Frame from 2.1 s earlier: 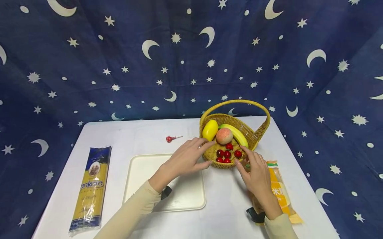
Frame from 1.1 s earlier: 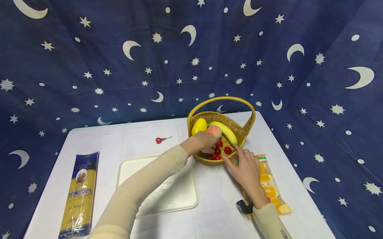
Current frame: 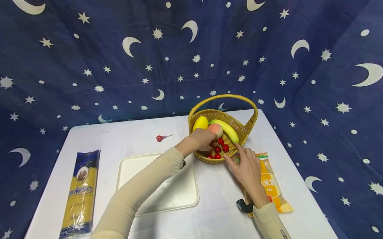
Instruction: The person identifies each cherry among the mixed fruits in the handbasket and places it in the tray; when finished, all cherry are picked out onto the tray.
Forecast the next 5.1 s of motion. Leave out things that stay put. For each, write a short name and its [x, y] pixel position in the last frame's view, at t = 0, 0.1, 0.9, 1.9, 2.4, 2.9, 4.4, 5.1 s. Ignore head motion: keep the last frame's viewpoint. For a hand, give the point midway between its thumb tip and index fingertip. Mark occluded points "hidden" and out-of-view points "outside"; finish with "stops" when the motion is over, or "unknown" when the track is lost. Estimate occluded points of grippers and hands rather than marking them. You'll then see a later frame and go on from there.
dark red cherry with stem: hidden [212, 141] [191, 142] [128, 161] [128, 166] [128, 170] stops
left hand: [213, 147] [213, 145] [196, 143] [133, 160] [131, 167] [131, 170] [174, 148] [204, 149]

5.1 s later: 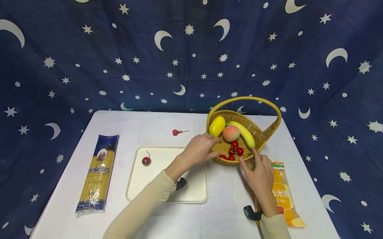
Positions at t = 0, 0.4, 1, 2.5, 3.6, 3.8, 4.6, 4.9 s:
red cherry with stem: [223, 157] [223, 157] hidden [228, 138] [186, 144] [175, 146] [156, 157] [157, 159]
left hand: [223, 149] [230, 151] [227, 157] [231, 142] [190, 145] [178, 146] [158, 157] [160, 160]

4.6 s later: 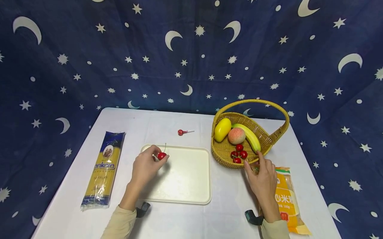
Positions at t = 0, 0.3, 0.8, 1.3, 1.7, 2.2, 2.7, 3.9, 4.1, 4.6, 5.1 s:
left hand: [164, 156] [165, 159] [166, 161] [169, 157] [177, 154] [199, 147] [226, 149] [239, 155] [238, 156] [236, 155] [236, 149]

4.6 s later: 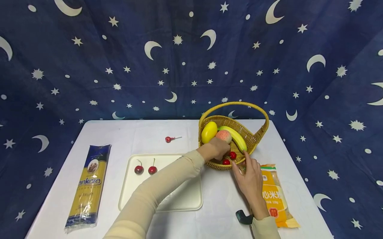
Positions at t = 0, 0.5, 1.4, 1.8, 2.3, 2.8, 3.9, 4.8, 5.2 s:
red cherry with stem: hidden hidden [208, 146] [191, 150] [169, 155] [163, 161] [168, 168] stops
left hand: [224, 156] [223, 151] [213, 147] [196, 151] [174, 156] [166, 162] [171, 171] [198, 158] [217, 159]

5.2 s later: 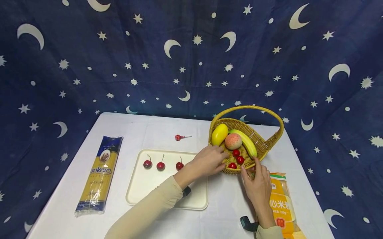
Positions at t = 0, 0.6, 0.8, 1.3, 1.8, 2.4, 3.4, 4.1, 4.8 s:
red cherry with stem: [232, 166] hidden hidden hidden hidden [232, 158] [225, 145] [181, 150] [144, 173]
left hand: [228, 162] [237, 165] [238, 166] [234, 166] [233, 167] [232, 161] [228, 147] [183, 152] [147, 173]

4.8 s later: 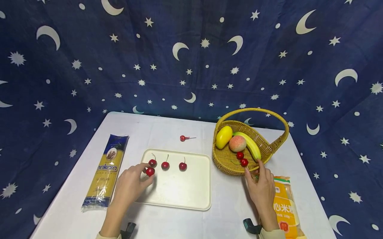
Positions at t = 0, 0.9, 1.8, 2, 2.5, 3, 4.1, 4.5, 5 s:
red cherry with stem: [150, 171] [148, 178] stops
left hand: [152, 172] [154, 178] [186, 161] [193, 157] [222, 156] [241, 156] [249, 165] [245, 166] [248, 161]

